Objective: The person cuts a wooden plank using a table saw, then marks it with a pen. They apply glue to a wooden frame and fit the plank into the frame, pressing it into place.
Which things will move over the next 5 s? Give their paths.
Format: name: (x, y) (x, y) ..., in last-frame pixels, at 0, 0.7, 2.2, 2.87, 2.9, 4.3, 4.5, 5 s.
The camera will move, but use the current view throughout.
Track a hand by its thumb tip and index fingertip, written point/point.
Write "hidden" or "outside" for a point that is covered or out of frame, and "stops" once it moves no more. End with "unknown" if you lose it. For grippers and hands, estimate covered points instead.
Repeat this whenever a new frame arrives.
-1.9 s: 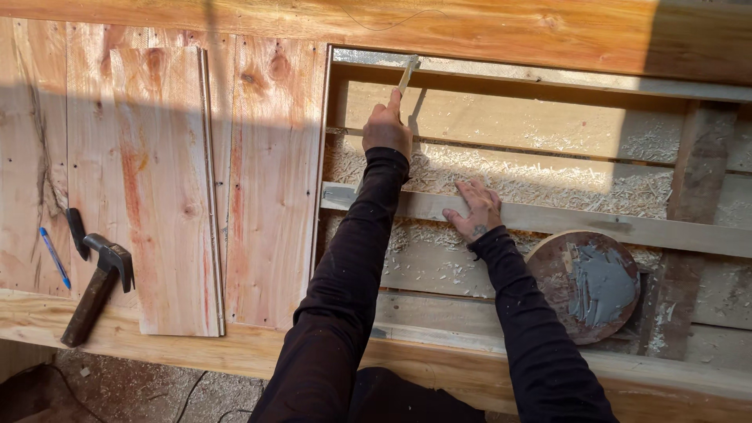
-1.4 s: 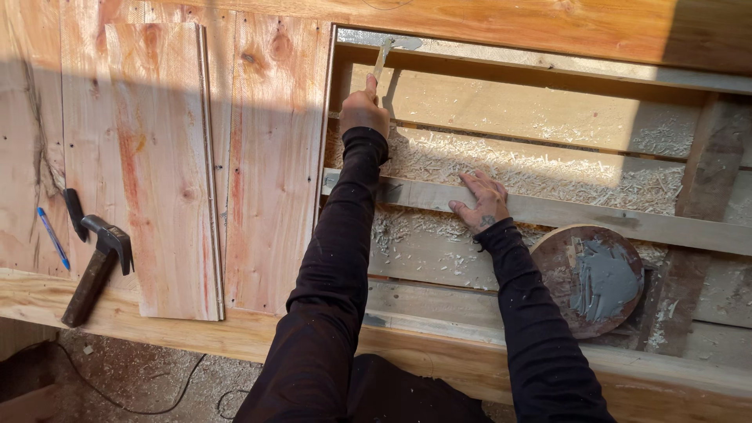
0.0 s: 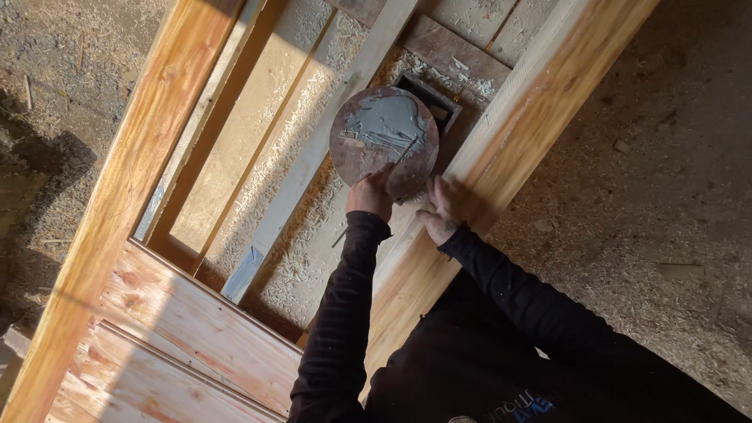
thin wooden glue stick: (376, 190) (382, 186) (266, 382) (241, 372) (237, 375) (214, 366) (213, 361) (223, 369)
left hand: (380, 183)/(390, 159) (384, 192)/(385, 177) (279, 383)/(293, 364) (253, 373)/(269, 358) (252, 373)/(268, 358) (229, 362)/(243, 345) (230, 356)/(246, 340) (246, 366)/(260, 351)
right hand: (419, 212)/(438, 174) (414, 231)/(425, 196) (378, 301)/(389, 273) (353, 377)/(362, 332) stops

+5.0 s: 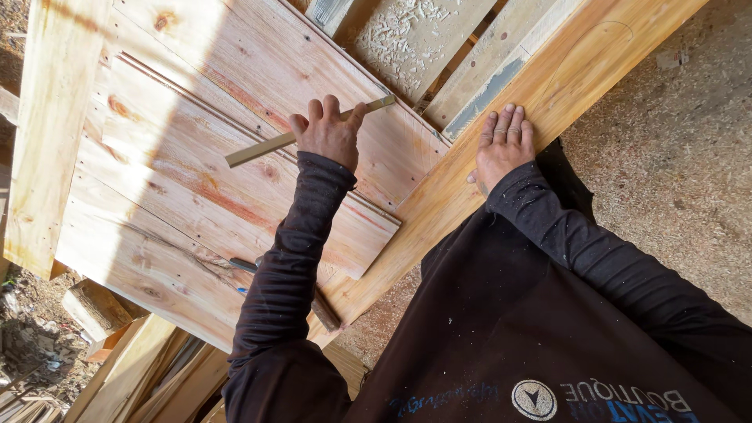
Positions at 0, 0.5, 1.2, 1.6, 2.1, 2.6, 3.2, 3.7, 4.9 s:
thin wooden glue stick: (311, 130) (300, 122) (356, 158) (335, 143) (305, 122) (353, 166) (377, 158) (352, 188) (311, 60)
left hand: (343, 130)/(364, 111) (344, 102)/(340, 103) (398, 138)/(388, 136) (366, 134)/(383, 124) (345, 118)/(364, 116) (375, 145)/(381, 130) (382, 164)/(392, 133) (373, 176)/(391, 148) (345, 82)/(368, 85)

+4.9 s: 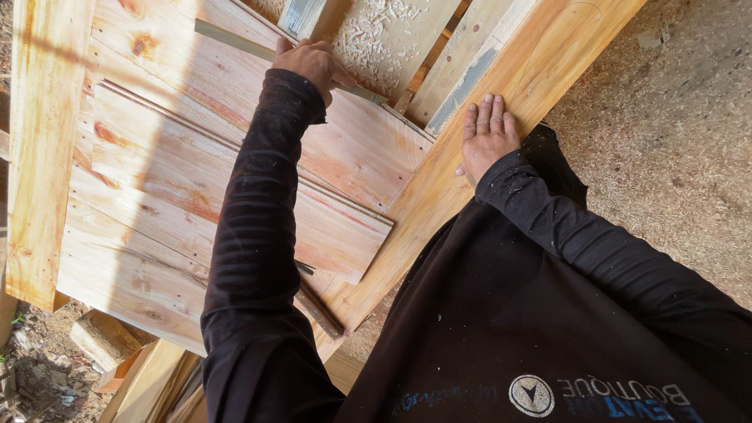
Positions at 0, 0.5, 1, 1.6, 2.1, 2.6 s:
thin wooden glue stick: (291, 62) (388, 179) (357, 191) (330, 165) (309, 163) outside
left hand: (327, 82)/(350, 83) (394, 181)/(405, 144) (377, 182)/(389, 149) (350, 163)/(363, 134) (337, 155)/(350, 126) outside
right hand: (464, 166)/(477, 105) (463, 166)/(478, 103) (460, 173)/(476, 109) (460, 169)/(473, 107) (457, 167)/(472, 108) outside

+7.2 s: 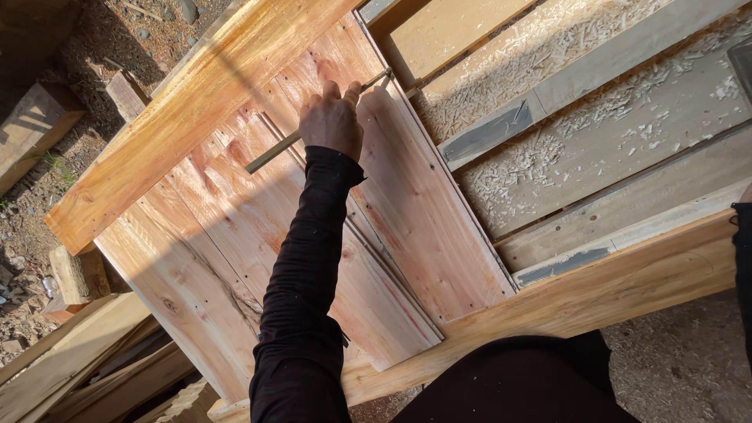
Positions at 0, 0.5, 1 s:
thin wooden glue stick: (320, 120) (316, 115) (334, 143)
left hand: (345, 107)/(356, 82) (348, 105)/(365, 88) (361, 115)/(366, 97)

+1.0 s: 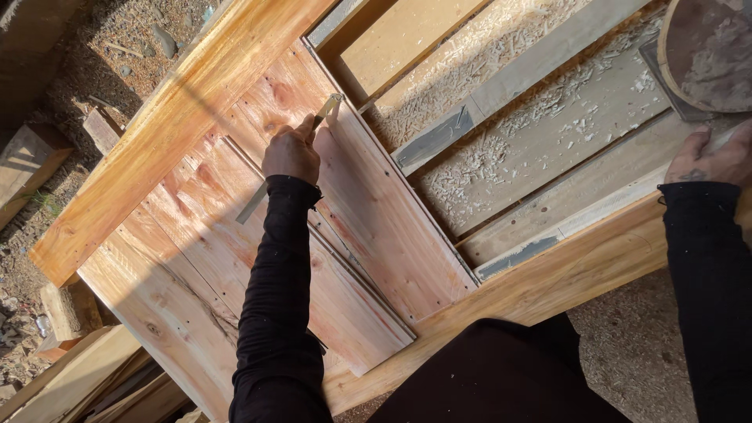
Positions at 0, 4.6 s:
thin wooden glue stick: (289, 159) (385, 234)
left hand: (312, 131)/(316, 114) (407, 227)/(426, 200)
right hand: (688, 151)/outside (698, 135)/outside

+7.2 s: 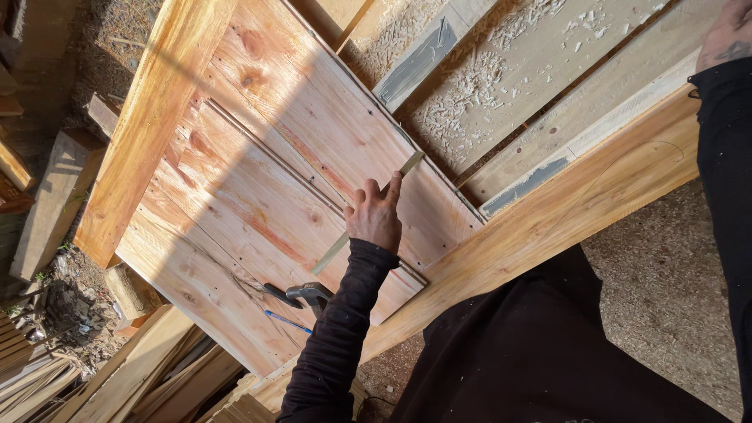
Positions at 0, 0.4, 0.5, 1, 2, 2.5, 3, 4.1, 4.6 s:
thin wooden glue stick: (369, 213) (355, 206) (383, 176) outside (270, 75) (236, 73) (281, 114) (322, 155) (387, 215)
left hand: (381, 200)/(393, 164) (379, 191)/(397, 161) (407, 163)/(426, 133) outside (276, 50)/(270, 23) (249, 60)/(253, 20) (293, 102)/(296, 64) (329, 141)/(325, 110) (394, 204)/(397, 171)

